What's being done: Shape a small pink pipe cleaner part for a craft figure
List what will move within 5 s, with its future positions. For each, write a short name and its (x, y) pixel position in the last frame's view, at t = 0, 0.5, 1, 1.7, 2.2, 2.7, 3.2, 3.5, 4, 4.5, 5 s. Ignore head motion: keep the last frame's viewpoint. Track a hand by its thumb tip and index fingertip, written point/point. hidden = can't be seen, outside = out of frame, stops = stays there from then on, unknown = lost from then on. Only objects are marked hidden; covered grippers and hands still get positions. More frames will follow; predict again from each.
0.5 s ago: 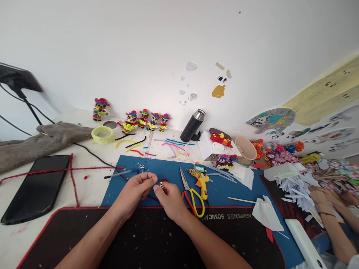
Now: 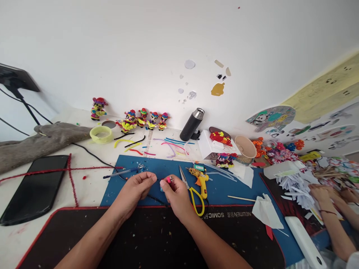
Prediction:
pink lighter with metal top: (169, 182) (170, 182) (171, 182) (170, 183) (171, 183) (167, 188) (156, 194) (156, 194) (156, 196) (158, 193) (155, 194)
tiny black pipe cleaner piece: (158, 179) (158, 180) (159, 180) (159, 180) (149, 185) (139, 191) (141, 194) (141, 194) (141, 194) (140, 194) hidden
left hand: (159, 175)/(156, 181) (159, 175)/(157, 181) (161, 176)/(158, 182) (160, 176)/(157, 183) (162, 177)/(159, 184) (138, 166)/(148, 166) (135, 163)/(152, 165) (134, 162)/(151, 165) (134, 161)/(150, 165) (134, 162)/(151, 165) (137, 162)/(154, 167)
right hand: (161, 180)/(165, 188) (159, 183)/(159, 179) (160, 182)/(160, 180) (160, 183)/(160, 182) (161, 182)/(161, 184) (156, 188)/(155, 190) (146, 195)/(145, 195) (145, 196)/(145, 196) (146, 197)/(143, 196) (148, 193)/(145, 193) (145, 196)/(143, 194)

